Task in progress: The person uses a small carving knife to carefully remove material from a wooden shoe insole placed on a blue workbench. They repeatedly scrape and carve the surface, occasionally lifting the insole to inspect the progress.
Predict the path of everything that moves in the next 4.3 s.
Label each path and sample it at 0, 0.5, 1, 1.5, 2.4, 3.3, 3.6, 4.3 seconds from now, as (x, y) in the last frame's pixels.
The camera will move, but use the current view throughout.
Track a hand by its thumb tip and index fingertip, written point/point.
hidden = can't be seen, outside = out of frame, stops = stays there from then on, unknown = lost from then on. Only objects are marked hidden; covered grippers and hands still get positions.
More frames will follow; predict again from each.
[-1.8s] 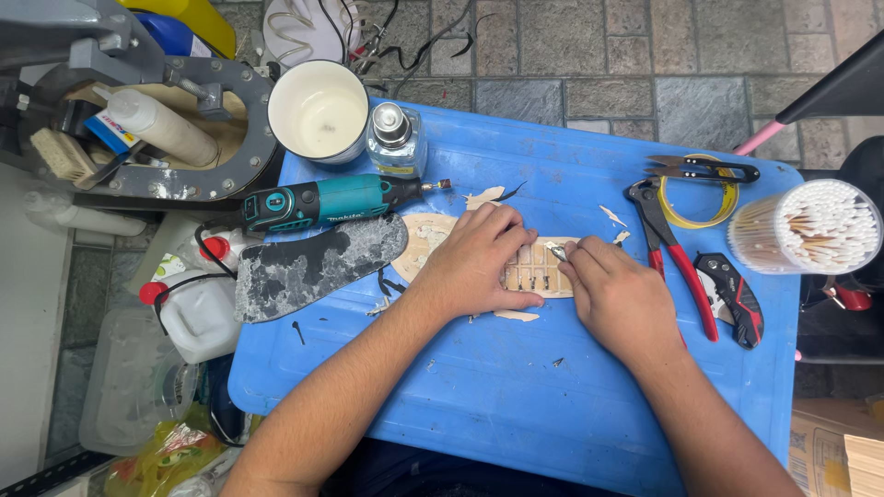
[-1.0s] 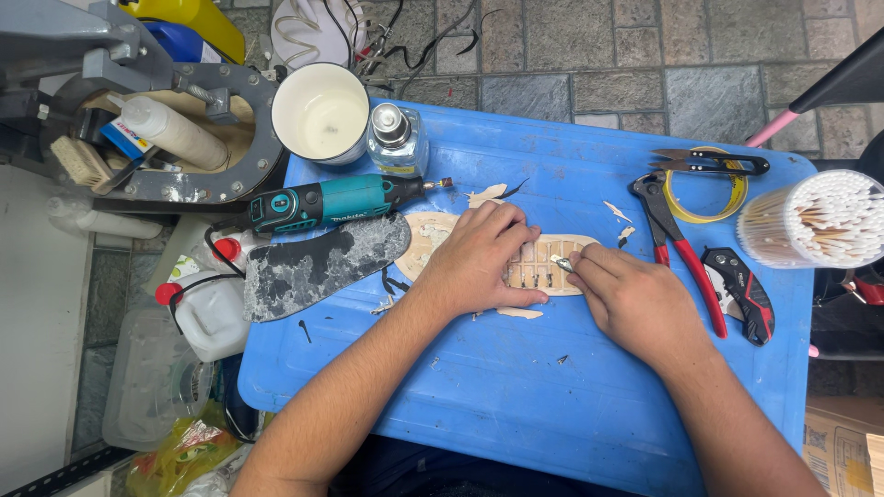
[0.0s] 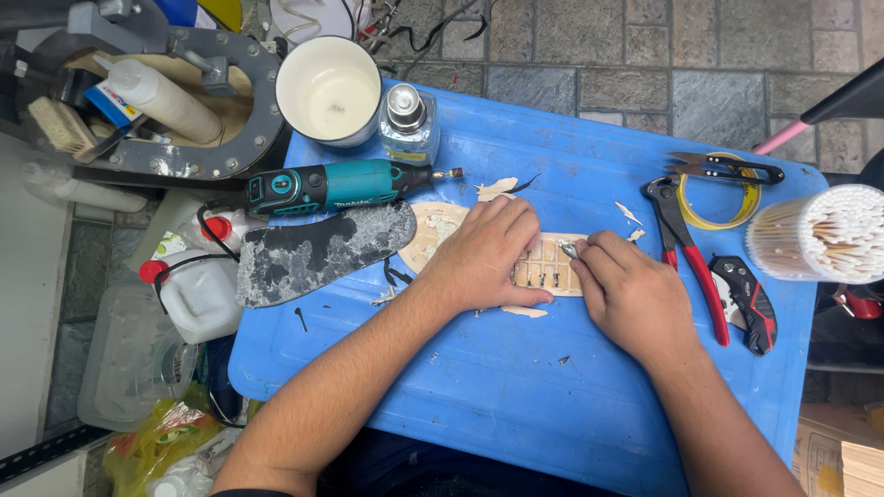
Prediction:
small carving knife: (572, 253) (575, 268) (584, 270) (614, 269) (591, 264) (584, 273) (575, 259) (581, 267)
left hand: (546, 303)/(526, 246) (545, 304)/(557, 220) (545, 303)/(554, 241) (547, 307)/(553, 246) (548, 305)/(555, 248) (561, 260)/(551, 254) (562, 243)/(552, 239) (555, 243)/(547, 237)
right hand: (576, 263)/(581, 254) (582, 282)/(584, 267) (584, 282)/(587, 263) (601, 273)/(609, 257) (584, 268)/(587, 254) (586, 284)/(588, 264) (576, 274)/(581, 257) (584, 279)/(585, 263)

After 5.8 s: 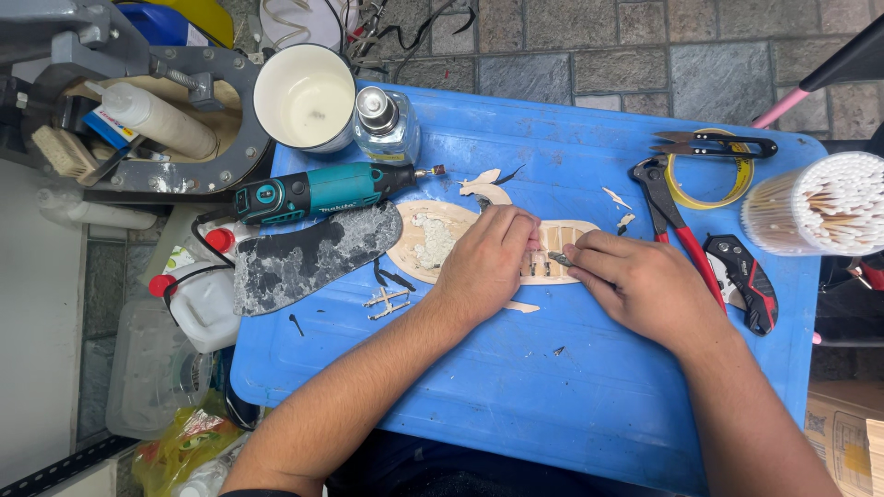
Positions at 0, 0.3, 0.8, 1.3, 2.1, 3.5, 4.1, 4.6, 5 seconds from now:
small carving knife: (566, 261) (583, 263) (560, 260) (577, 279) (571, 244) (622, 239) (575, 247) (558, 251) (567, 258)
left hand: (527, 246)/(531, 230) (528, 260)/(532, 248) (524, 250)/(533, 232) (530, 245)/(529, 239) (544, 239)/(535, 228) (554, 268)/(537, 244) (536, 233)/(524, 228) (532, 231)/(517, 233) (529, 232)/(514, 233)
right hand: (575, 276)/(571, 259) (574, 269)/(574, 250) (568, 275)/(569, 259) (577, 287)/(573, 269) (579, 259)/(578, 235) (610, 247)/(621, 223) (574, 255)/(569, 235) (561, 266)/(559, 242) (565, 270)/(557, 249)

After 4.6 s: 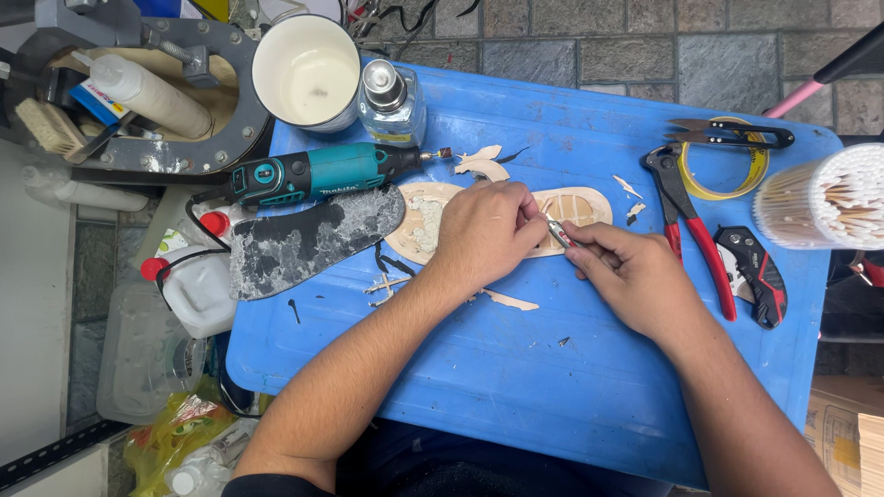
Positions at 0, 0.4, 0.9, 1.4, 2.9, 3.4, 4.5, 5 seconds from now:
small carving knife: (566, 242) (575, 249) (573, 244) (573, 250) (575, 246) (574, 246) (576, 260) (577, 245)
left hand: (540, 221)/(525, 222) (537, 221)/(521, 222) (536, 221)/(520, 222) (537, 221)/(521, 220) (538, 236)/(530, 229) (521, 237)/(512, 227) (513, 243)/(501, 232) (510, 249)/(499, 239)
right hand: (569, 257)/(567, 232) (573, 261)/(565, 240) (582, 260)/(569, 241) (568, 261)/(563, 239) (563, 261)/(563, 233) (563, 258)/(563, 231) (572, 276)/(560, 251) (570, 260)/(566, 229)

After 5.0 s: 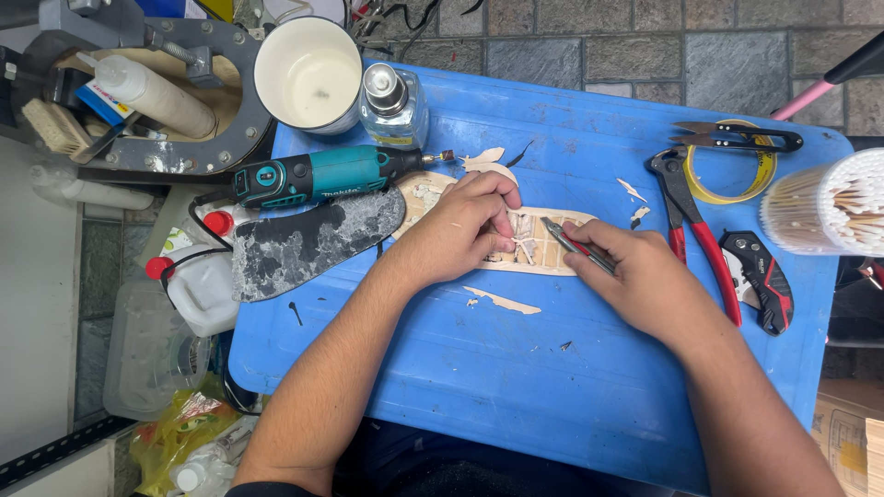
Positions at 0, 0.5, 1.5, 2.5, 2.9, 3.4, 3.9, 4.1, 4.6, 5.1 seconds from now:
small carving knife: (579, 247) (570, 253) (588, 247) (574, 262) (571, 245) (553, 250) (561, 240) (554, 238) (557, 239) (550, 246)
right hand: (572, 262)/(568, 231) (566, 269)/(557, 239) (581, 264)/(578, 231) (574, 279)/(563, 259) (562, 258)/(562, 230) (562, 275)/(552, 248) (562, 258)/(563, 233) (560, 262)/(556, 236) (561, 257)/(559, 231) (561, 273)/(551, 246)

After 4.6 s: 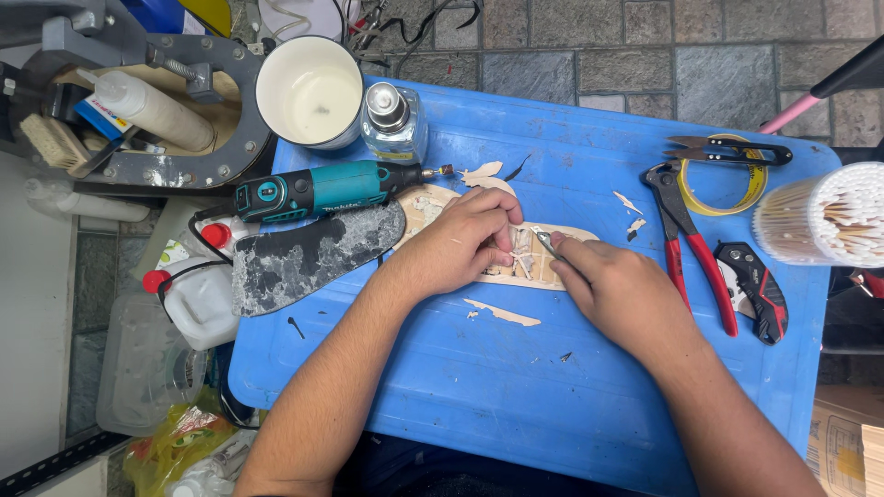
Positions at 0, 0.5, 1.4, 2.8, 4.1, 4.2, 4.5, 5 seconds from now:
small carving knife: (554, 250) (547, 257) (582, 248) (552, 249) (557, 251) (552, 250) (548, 258) (545, 280)
left hand: (509, 266)/(499, 250) (507, 263)/(499, 259) (544, 247)/(544, 236) (526, 237)/(530, 231) (521, 237)/(528, 231) stops
right hand: (558, 268)/(555, 242) (559, 283)/(549, 257) (575, 260)/(590, 237) (553, 263)/(562, 249) (560, 266)/(567, 248) (555, 264)/(560, 247) (552, 276)/(557, 256) (556, 296)/(555, 275)

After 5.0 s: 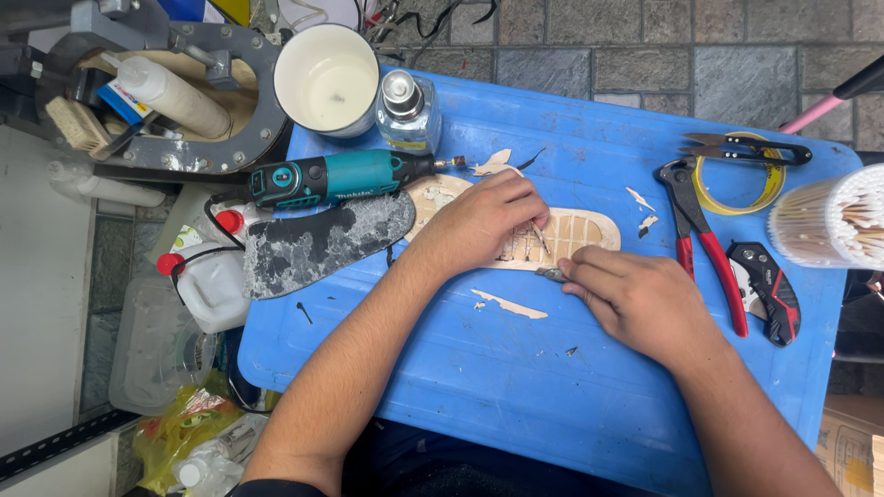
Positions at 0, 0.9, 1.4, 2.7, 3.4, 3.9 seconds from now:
small carving knife: (555, 275) (576, 247) (564, 248) (561, 250) (552, 251) (569, 241)
left hand: (525, 229)/(537, 222) (543, 234)/(541, 224) (542, 228)/(540, 221) (533, 226)/(533, 218) (533, 224)/(529, 215) (513, 251)/(513, 236)
right hand: (566, 291)/(566, 269) (576, 260)/(577, 237) (569, 261)/(569, 241) (569, 268)/(573, 250) (563, 271)/(563, 253) (563, 250)/(572, 235)

